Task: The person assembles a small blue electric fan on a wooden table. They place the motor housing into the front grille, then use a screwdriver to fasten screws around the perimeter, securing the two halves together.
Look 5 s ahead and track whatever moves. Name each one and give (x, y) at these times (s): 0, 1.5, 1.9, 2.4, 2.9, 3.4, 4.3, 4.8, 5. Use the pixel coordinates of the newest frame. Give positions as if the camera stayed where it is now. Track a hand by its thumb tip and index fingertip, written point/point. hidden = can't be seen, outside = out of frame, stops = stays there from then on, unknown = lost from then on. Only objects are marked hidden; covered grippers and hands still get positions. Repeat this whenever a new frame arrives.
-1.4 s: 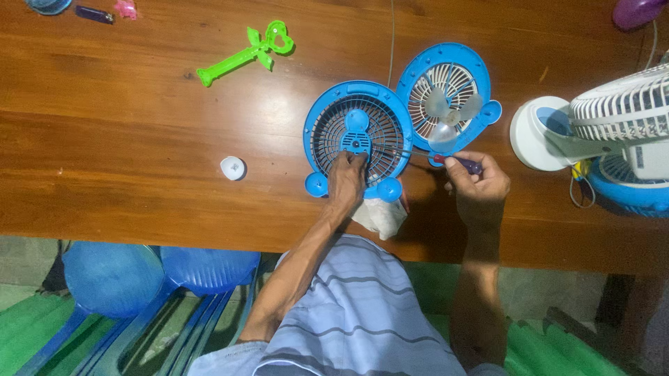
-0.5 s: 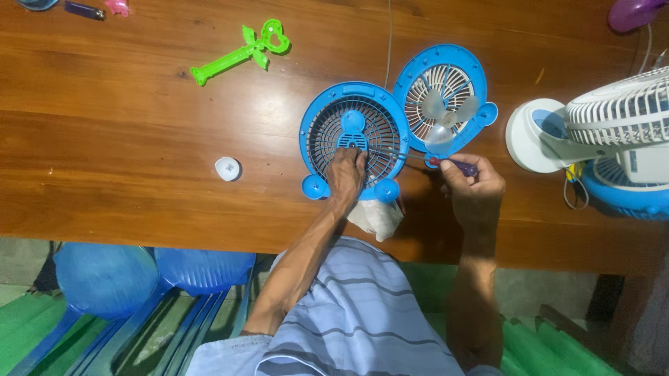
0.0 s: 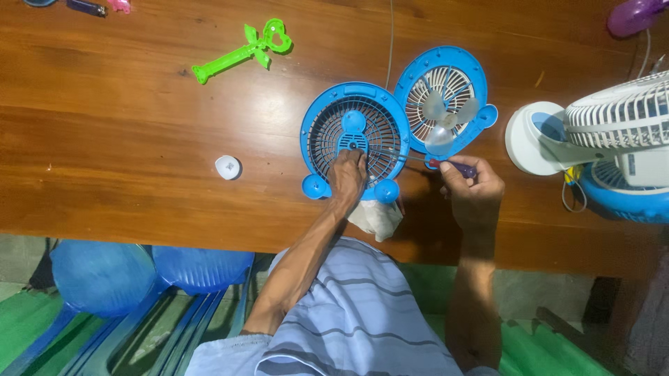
purple-handled screwdriver: (433, 163) (409, 161) (403, 159) (402, 157) (398, 155) (396, 154) (383, 152) stops
left hand: (364, 156)/(361, 153) (365, 158)/(359, 148) (365, 156)/(361, 149) (366, 156)/(361, 149) (365, 155)/(361, 149) (365, 155)/(361, 148) (366, 153)/(362, 147) (363, 165)/(348, 144) (364, 165)/(347, 143)
right hand: (445, 164)/(450, 161) (418, 162)/(428, 156) (412, 160)/(422, 154) (409, 158)/(419, 152) (405, 156)/(413, 150) (402, 156)/(410, 150) (382, 154)/(400, 143) (372, 148)/(399, 133) (374, 144)/(404, 145)

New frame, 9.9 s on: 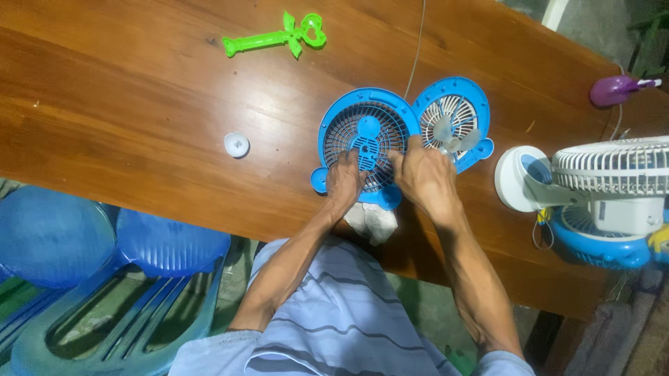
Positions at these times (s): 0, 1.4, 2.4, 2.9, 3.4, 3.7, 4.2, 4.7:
left hand: (367, 174)/(356, 149) (367, 175)/(356, 151) (368, 176)/(356, 151) (367, 175)/(356, 152) (368, 175)/(355, 150) (367, 175)/(355, 150) (363, 175)/(354, 150) (358, 184)/(353, 169)

